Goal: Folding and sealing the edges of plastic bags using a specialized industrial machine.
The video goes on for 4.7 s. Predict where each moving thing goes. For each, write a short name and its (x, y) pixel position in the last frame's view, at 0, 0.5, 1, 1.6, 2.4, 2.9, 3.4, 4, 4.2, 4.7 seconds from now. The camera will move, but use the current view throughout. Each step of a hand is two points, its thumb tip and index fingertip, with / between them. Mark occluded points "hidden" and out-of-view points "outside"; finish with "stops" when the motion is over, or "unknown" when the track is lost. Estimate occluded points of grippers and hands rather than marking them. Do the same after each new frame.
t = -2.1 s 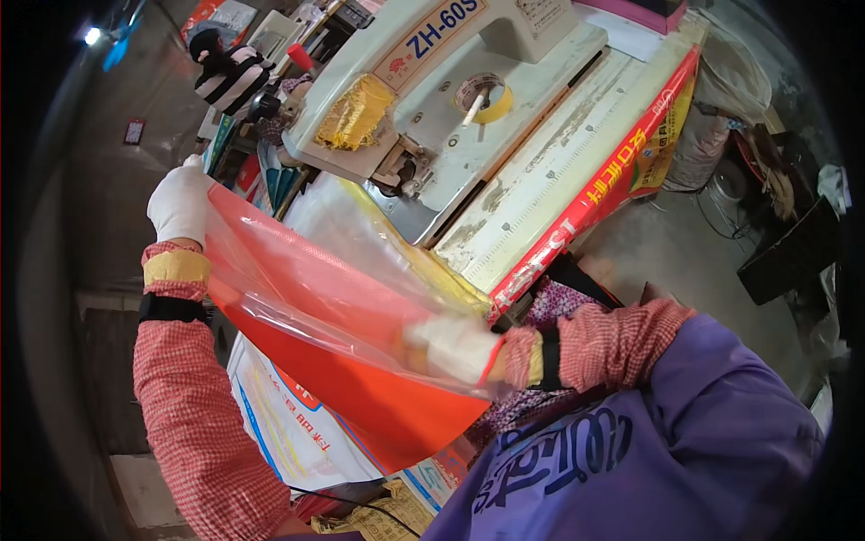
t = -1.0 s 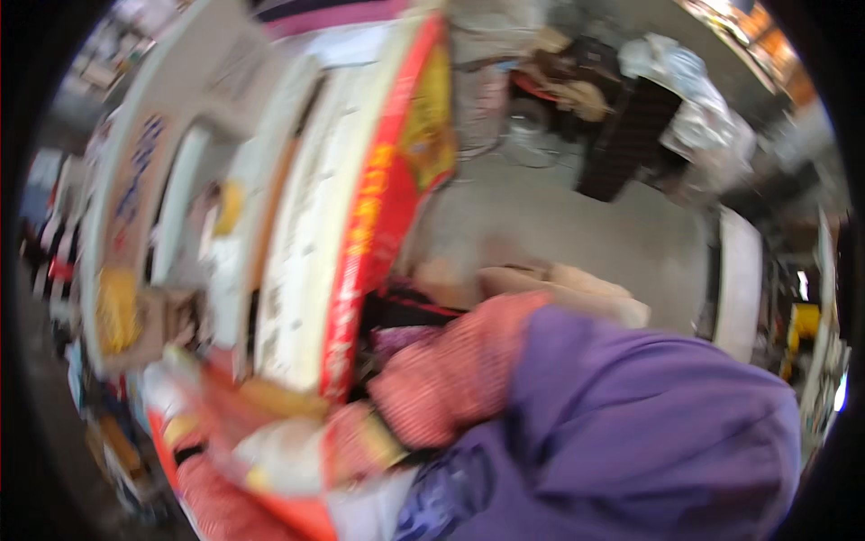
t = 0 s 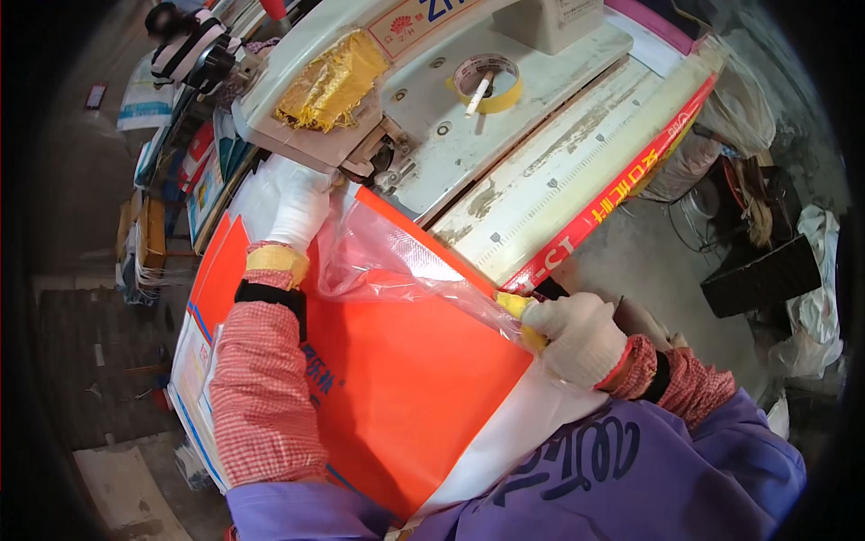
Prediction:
orange and white plastic bag with clear liner: (392, 385) (388, 377) (336, 324) (302, 287) (306, 320) (307, 307) (293, 328) (292, 288) (290, 324) (281, 296)
left hand: (328, 178)/(331, 169) (329, 186)/(331, 180) (305, 195)/(300, 193) (340, 529)/(354, 496) (382, 534)/(350, 536) (503, 480)/(488, 467) (430, 516)/(410, 509) (354, 480)/(324, 458) (473, 504)/(464, 492) (533, 458)/(508, 448)
right hand: (533, 343)/(526, 326) (527, 329)/(532, 325) (398, 229)/(394, 219) (382, 234)/(379, 221) (372, 245)/(369, 240) (390, 261)/(387, 244) (373, 261)/(370, 247) (360, 257)/(362, 252) (359, 261)/(362, 257) (373, 281)/(363, 252)

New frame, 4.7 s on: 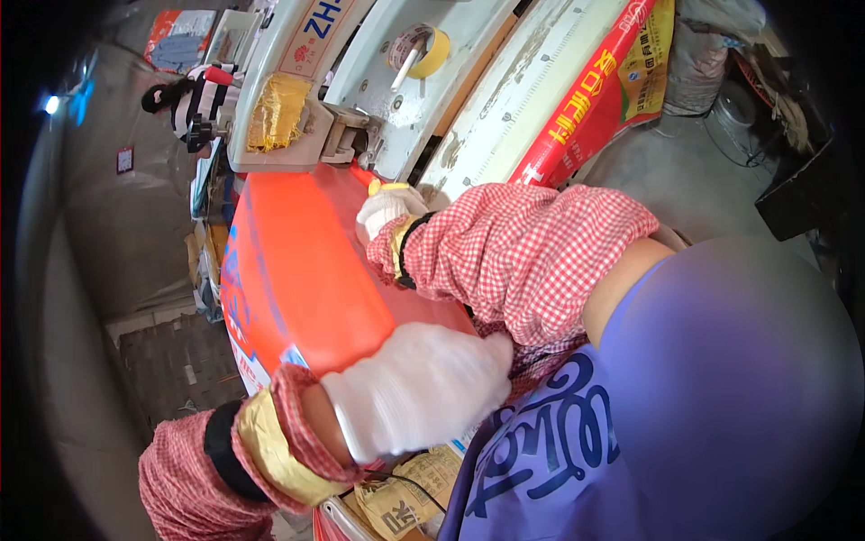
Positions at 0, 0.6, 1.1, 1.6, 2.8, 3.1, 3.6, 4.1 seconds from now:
orange and white plastic bag with clear liner: (297, 270) (282, 275) (225, 264) (152, 360) (295, 474) (332, 453) outside (395, 506)
left hand: (493, 389)/(470, 377) (417, 397)/(407, 384) (364, 207)/(360, 208) (189, 394)/(185, 395) (383, 464)/(388, 445) (456, 451)/(464, 428) outside (502, 497)/(494, 500)
right hand: (395, 246)/(383, 223) (401, 234)/(399, 219) (372, 209)/(371, 208) (324, 233)/(319, 227) (291, 318)/(263, 295) (384, 261)/(364, 249) (267, 321)/(271, 308) (397, 434)/(396, 429)

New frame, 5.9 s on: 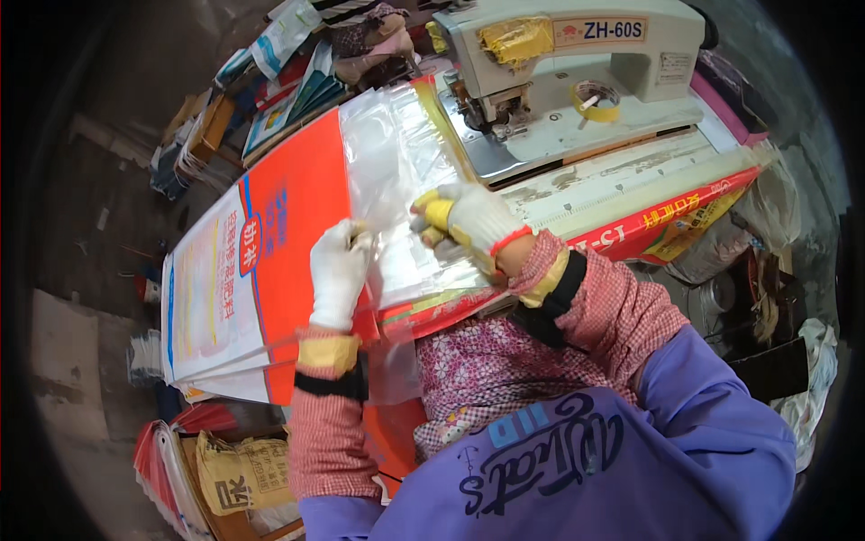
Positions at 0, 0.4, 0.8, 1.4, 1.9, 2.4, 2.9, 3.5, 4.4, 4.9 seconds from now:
orange and white plastic bag with clear liner: (277, 250) (273, 255) (277, 261) (279, 274) (285, 277) (286, 291) (300, 336) (283, 325) (308, 273) (317, 284)
left hand: (373, 239)/(367, 236) (361, 303)/(361, 302) (351, 332)/(350, 330) (371, 348)/(363, 337) (190, 277)/(195, 292) (183, 315)/(179, 322) (308, 193)/(311, 145) (274, 149)/(280, 142) (333, 11)/(325, 11) (337, 28)/(333, 22)
right hand: (419, 216)/(409, 221) (409, 168)/(416, 210) (399, 209)/(418, 247) (362, 231)/(372, 238) (424, 213)/(423, 201) (348, 142)/(342, 156) (306, 215)/(296, 206) (290, 242)/(302, 228) (474, 214)/(477, 189) (445, 250)/(452, 240)

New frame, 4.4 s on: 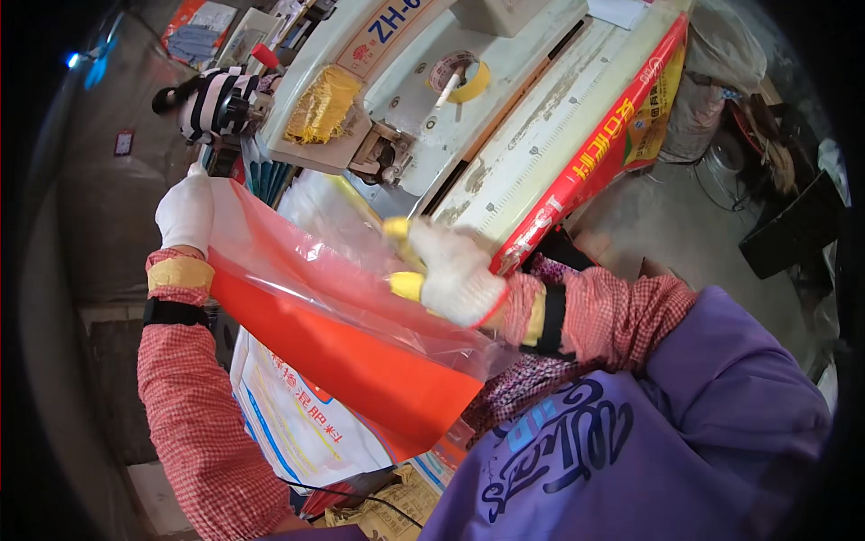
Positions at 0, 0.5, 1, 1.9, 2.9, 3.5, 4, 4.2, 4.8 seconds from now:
orange and white plastic bag with clear liner: (338, 352) (347, 358) (396, 382) (403, 346) (318, 227) (333, 275) (344, 282) (314, 241) (339, 315)
left hand: (197, 179)/(194, 179) (214, 182)/(209, 176) (314, 178)/(313, 175) (354, 197)/(356, 188) (465, 240)/(459, 221) (355, 454)/(318, 442) (490, 432)/(470, 420) (403, 383)/(376, 363) (338, 307)/(314, 279)
right hand: (397, 280)/(392, 251) (399, 315)/(407, 295) (398, 321)/(395, 303) (551, 306)/(535, 281) (399, 205)/(401, 200) (385, 227)/(385, 222) (422, 251)/(423, 242) (396, 235)/(399, 224) (382, 247)/(385, 240)

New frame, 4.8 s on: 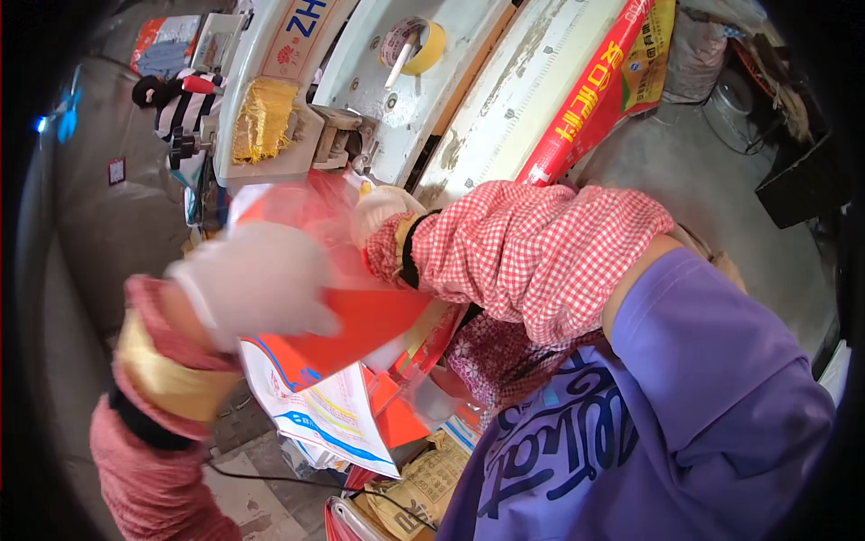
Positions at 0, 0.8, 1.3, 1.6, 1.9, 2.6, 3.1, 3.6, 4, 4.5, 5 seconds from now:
orange and white plastic bag with clear liner: (331, 318) (308, 281) (312, 301) (262, 276) (250, 254) (197, 356) (195, 385) (308, 370) (376, 390) (385, 398) (379, 447)
left hand: (315, 325)/(289, 299) (493, 392)/(475, 384) (295, 275)/(287, 251) (432, 324)/(425, 325) (370, 229)/(364, 233) (230, 405)/(200, 394) (177, 370)/(175, 363) (337, 436)/(320, 431) (418, 473)/(421, 452) (456, 468)/(464, 472) (478, 483)/(489, 490)
right hand: (370, 235)/(373, 226) (359, 220)/(356, 224) (387, 240)/(388, 233) (374, 223)/(375, 215) (380, 219)/(380, 210) (268, 327)/(268, 317) (235, 247)/(224, 221) (414, 413)/(408, 405) (284, 359)/(268, 346) (388, 276)/(366, 267) (387, 332)/(380, 330)

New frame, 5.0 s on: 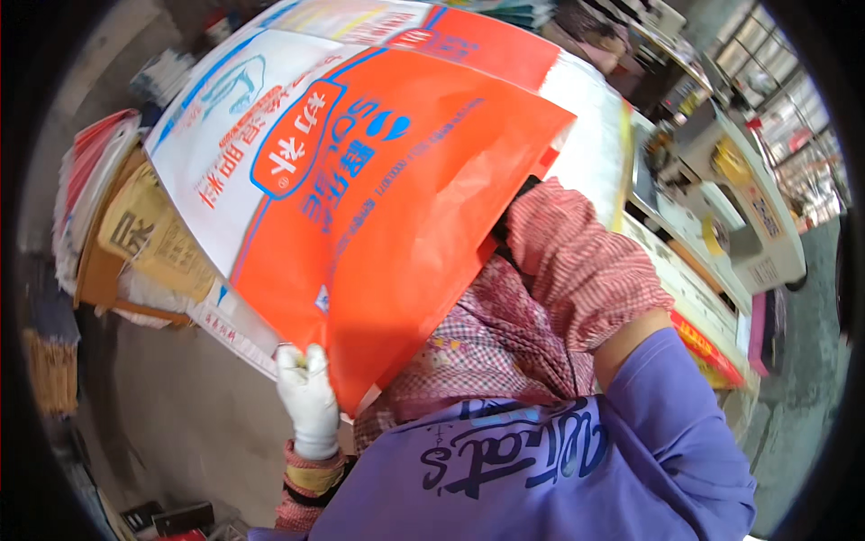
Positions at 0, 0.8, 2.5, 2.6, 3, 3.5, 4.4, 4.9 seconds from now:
orange and white plastic bag with clear liner: (345, 176) (266, 212) (298, 299) (307, 296) (406, 306) stops
orange and white plastic bag with clear liner: (466, 41) (466, 41) (466, 41) (466, 41) (466, 41) (427, 68) (439, 50) (412, 85)
left hand: (313, 344)/(308, 366) (309, 350)/(307, 361) (304, 378)/(302, 382) (289, 349)/(287, 348) (518, 162)/(520, 143) (511, 153)/(511, 152) (481, 20)/(475, 23) outside
right hand: (466, 170)/(460, 160) (440, 111)/(431, 98) (415, 270)/(410, 259) (412, 283)/(404, 269) (476, 276)/(460, 258) (585, 138)/(563, 147) (539, 117)/(542, 101) (543, 89)/(532, 93)

